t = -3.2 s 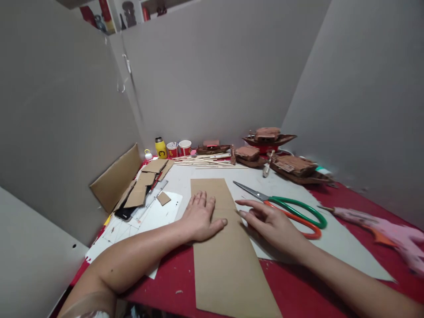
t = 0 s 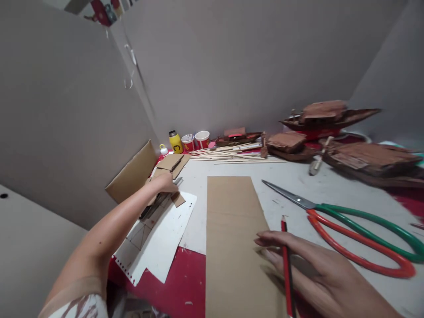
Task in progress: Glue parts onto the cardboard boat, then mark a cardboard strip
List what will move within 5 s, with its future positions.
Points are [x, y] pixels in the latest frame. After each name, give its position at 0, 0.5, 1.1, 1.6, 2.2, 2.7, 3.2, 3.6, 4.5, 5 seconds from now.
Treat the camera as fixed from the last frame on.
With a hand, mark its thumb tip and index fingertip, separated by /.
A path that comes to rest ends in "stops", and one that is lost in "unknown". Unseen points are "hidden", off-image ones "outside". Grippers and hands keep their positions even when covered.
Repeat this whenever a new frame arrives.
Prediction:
clear plastic ruler: [167, 196] [202, 180] [322, 251] [293, 239] [273, 248] [275, 241] [288, 260] [342, 232] [309, 280] [302, 283]
red pencil: [287, 268] [363, 273] [408, 254] [382, 261] [347, 274] [351, 267] [411, 263] outside [377, 250] [373, 247]
left hand: [177, 186]/[174, 182] [195, 162]/[192, 168] [265, 243]/[299, 240] [281, 222]/[266, 231] [244, 187]/[235, 194] [276, 222]/[270, 238] [296, 249]/[277, 263] [297, 258]/[266, 258] [182, 296]/[182, 309] [185, 243]/[181, 215]
right hand: [268, 253]/[256, 241] [291, 220]/[280, 237] [311, 221]/[295, 215] [286, 226]/[288, 227] [266, 245]/[271, 246] [273, 227]/[279, 240] [302, 209]/[302, 230] [374, 184]/[385, 197] [303, 216]/[316, 221] [300, 217]/[310, 218]

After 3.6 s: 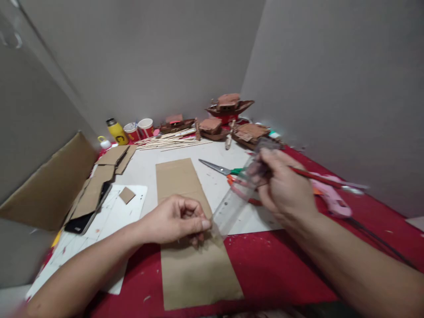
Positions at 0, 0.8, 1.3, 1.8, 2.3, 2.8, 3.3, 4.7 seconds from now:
clear plastic ruler: [242, 190] [232, 228] [228, 232] [231, 231] [231, 228] [232, 225] [232, 231] [220, 228]
red pencil: [318, 178] [258, 195] [256, 194] [254, 193] [259, 192] [261, 193] [274, 189] [245, 192]
small cardboard square: [127, 195] [127, 195] [127, 195] [127, 195] [127, 195] [92, 180] [89, 177] [89, 177]
left hand: [220, 222]/[202, 231] [133, 315]/outside [136, 247]/[129, 218] [137, 227]/[131, 207] [127, 199]/[128, 200] [93, 185]/[98, 176] [185, 228]/[177, 197] unknown
right hand: [252, 150]/[257, 158] [221, 185]/[229, 186] [219, 186]/[226, 184] [220, 184]/[225, 184] [221, 182]/[226, 182] [223, 180]/[226, 184] [227, 174]/[229, 180] [210, 181]/[210, 187]

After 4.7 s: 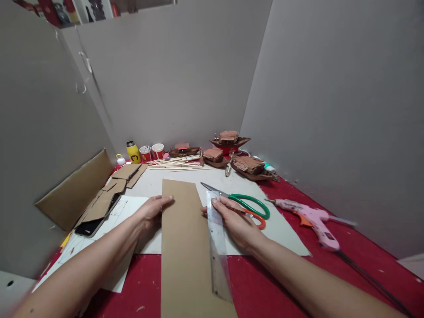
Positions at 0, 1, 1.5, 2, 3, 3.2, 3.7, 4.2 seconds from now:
long cardboard strip: [187, 247] [197, 220] [198, 218] [205, 215] [205, 216] [211, 214] [212, 211] [206, 216]
clear plastic ruler: [217, 243] [239, 186] [240, 187] [246, 187] [245, 185] [251, 182] [247, 184] [236, 186]
red pencil: [240, 212] [261, 206] [265, 208] [269, 205] [270, 206] [274, 201] [269, 205] [261, 204]
right hand: [211, 199]/[210, 205] [222, 193]/[222, 188] [223, 194]/[222, 190] [227, 188]/[231, 185] [230, 185]/[234, 187] [235, 182]/[239, 184] [232, 182]/[237, 182] [222, 188]/[228, 189]

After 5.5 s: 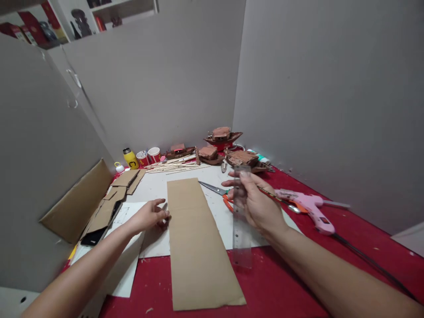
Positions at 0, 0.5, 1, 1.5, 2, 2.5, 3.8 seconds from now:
clear plastic ruler: [242, 216] [236, 236] [217, 232] [178, 208] [178, 205] [181, 210] [181, 211]
red pencil: [270, 195] [258, 205] [246, 204] [213, 222] [210, 228] [217, 232] [203, 221]
left hand: [171, 213]/[169, 202] [240, 248]/[225, 241] [225, 244]/[216, 226] [181, 208]/[176, 195] [176, 204]/[174, 191] [184, 214]/[179, 196] [185, 215]/[181, 196]
right hand: [238, 171]/[230, 174] [227, 185]/[225, 189] [218, 189]/[216, 191] [200, 221]/[196, 206] [202, 229]/[195, 207] [202, 230]/[196, 209] [194, 217]/[190, 200]

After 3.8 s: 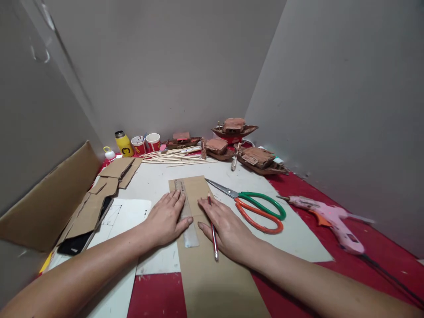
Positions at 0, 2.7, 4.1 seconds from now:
red pencil: [213, 228] [253, 234] [259, 207]
left hand: [191, 220]/[185, 195] [204, 216]/[205, 223] [198, 227]/[192, 197]
right hand: [202, 222]/[198, 202] [231, 225]/[218, 230] [232, 192]/[215, 194]

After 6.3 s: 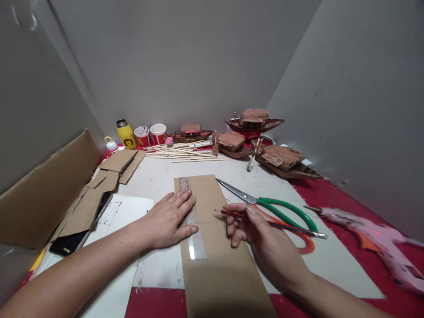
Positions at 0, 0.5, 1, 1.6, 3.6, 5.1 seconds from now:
red pencil: [270, 223] [264, 220] [264, 217] [263, 214] [272, 223] hidden
left hand: [196, 230]/[196, 198] [196, 236]/[195, 199] [195, 239]/[194, 199] [195, 230]/[195, 198] unknown

